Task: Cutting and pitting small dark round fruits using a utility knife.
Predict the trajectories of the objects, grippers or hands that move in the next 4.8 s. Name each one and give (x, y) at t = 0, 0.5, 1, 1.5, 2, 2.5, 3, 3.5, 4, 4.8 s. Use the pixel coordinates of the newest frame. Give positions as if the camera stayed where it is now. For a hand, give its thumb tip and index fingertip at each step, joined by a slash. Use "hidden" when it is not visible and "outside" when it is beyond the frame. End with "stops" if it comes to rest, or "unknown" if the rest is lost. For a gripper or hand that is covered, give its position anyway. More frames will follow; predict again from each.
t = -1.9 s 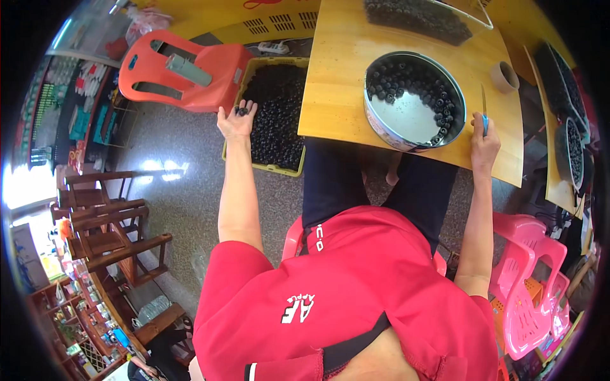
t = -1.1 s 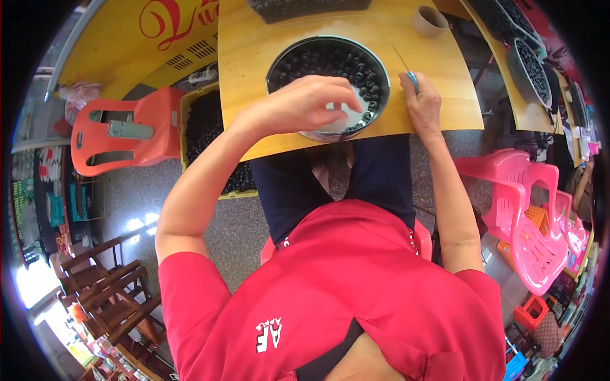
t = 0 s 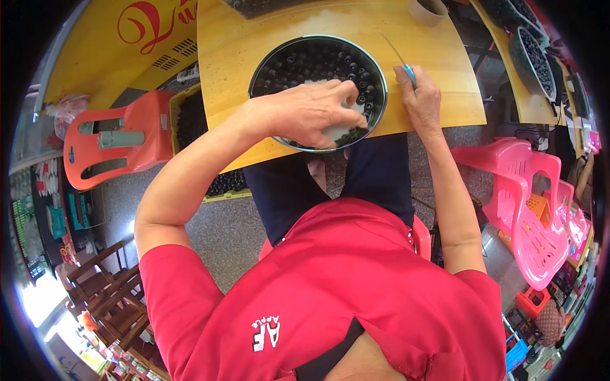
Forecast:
blue-handled knife: (404, 65) (404, 66) (419, 62) (376, 84) (377, 84) (341, 107) (336, 106) (365, 90) (419, 79) (385, 79)
small dark round fruit: hidden hidden (348, 95) (334, 103) (337, 107) (327, 104) (324, 111) (324, 110) (298, 92) hidden
left hand: (331, 136)/(361, 124) (342, 104)/(346, 88) (343, 104)/(348, 87) (338, 117)/(331, 95) (331, 114)/(338, 100) (321, 111)/(322, 103) (316, 115)/(315, 105) (324, 123)/(321, 109) (290, 74)/(296, 64) (359, 106)/(346, 91)
right hand: (398, 69)/(404, 69) (397, 68)/(404, 70) (408, 64)/(408, 66) (353, 105)/(343, 101) (355, 104)/(347, 103) (347, 124)/(352, 110) (346, 120)/(349, 104) (344, 112)/(337, 114) (401, 84)/(387, 95) (371, 97)/(369, 99)

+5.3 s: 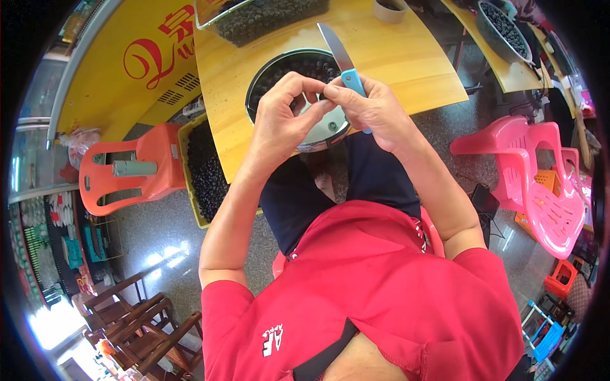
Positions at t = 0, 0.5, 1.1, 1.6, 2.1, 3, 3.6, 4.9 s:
blue-handled knife: (349, 72) (353, 69) (347, 76) (326, 99) (327, 88) (373, 64) (367, 74) (356, 68)
small dark round fruit: (322, 96) (329, 98) (323, 96) (318, 95) (298, 102) hidden hidden hidden
small dark round fruit: (333, 126) (333, 126) (333, 126) (333, 126) (333, 126) (333, 126) (333, 98) (319, 90)
left hand: (328, 104)/(322, 93) (330, 105)/(330, 96) (317, 103)/(315, 94) (317, 105)/(311, 94) (296, 111)/(290, 99) (291, 79)/(296, 84) (333, 106)/(325, 94) (324, 99)/(317, 90)
right hand: (332, 88)/(328, 92) (337, 87)/(329, 87) (342, 92)/(339, 90) (340, 106)/(340, 96) (328, 96)/(331, 89) (361, 75)/(353, 85) (357, 87)/(352, 91) (337, 87)/(329, 86)

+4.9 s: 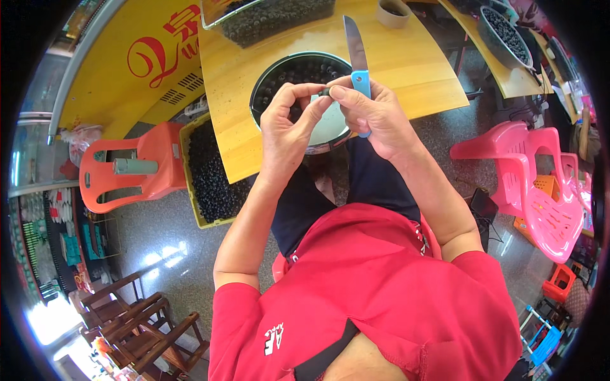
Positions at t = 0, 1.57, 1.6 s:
blue-handled knife: (360, 72) (334, 84) (337, 83)
left hand: (327, 102)/(321, 93) (309, 105)/(307, 95) (308, 105)/(307, 95)

